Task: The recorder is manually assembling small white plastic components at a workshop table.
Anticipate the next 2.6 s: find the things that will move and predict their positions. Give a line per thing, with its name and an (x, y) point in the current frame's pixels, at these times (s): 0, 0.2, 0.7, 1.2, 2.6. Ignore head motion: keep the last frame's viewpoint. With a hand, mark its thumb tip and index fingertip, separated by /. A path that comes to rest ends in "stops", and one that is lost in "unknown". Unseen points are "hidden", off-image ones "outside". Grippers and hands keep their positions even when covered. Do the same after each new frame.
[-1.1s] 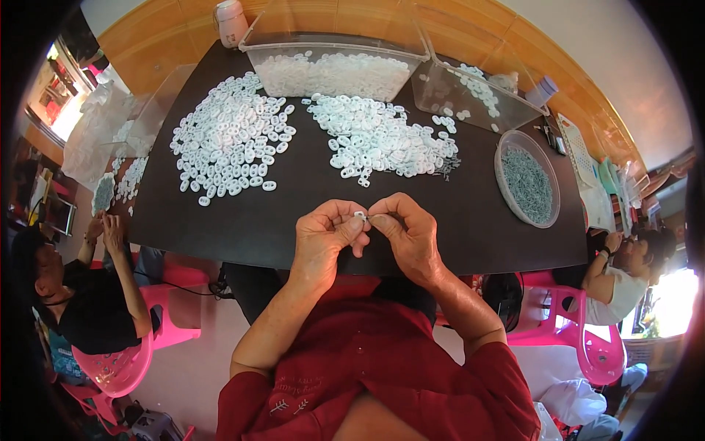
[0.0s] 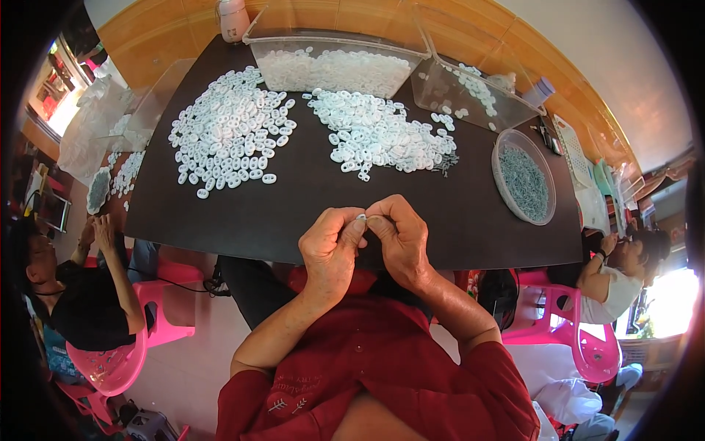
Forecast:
white oval plastic piece: (361, 217) (357, 215) (356, 216) (337, 204) (338, 207)
small gray pin: (368, 217) (364, 215) (354, 209) (345, 204) (344, 202)
left hand: (363, 222)/(364, 214) (359, 218)/(362, 215) (358, 219)/(359, 215) (337, 206)/(341, 197) (338, 209)/(340, 198)
right hand: (373, 217)/(374, 219) (371, 216)/(369, 218) (366, 217)/(366, 218) (362, 173)/(355, 167) (362, 199)/(358, 191)

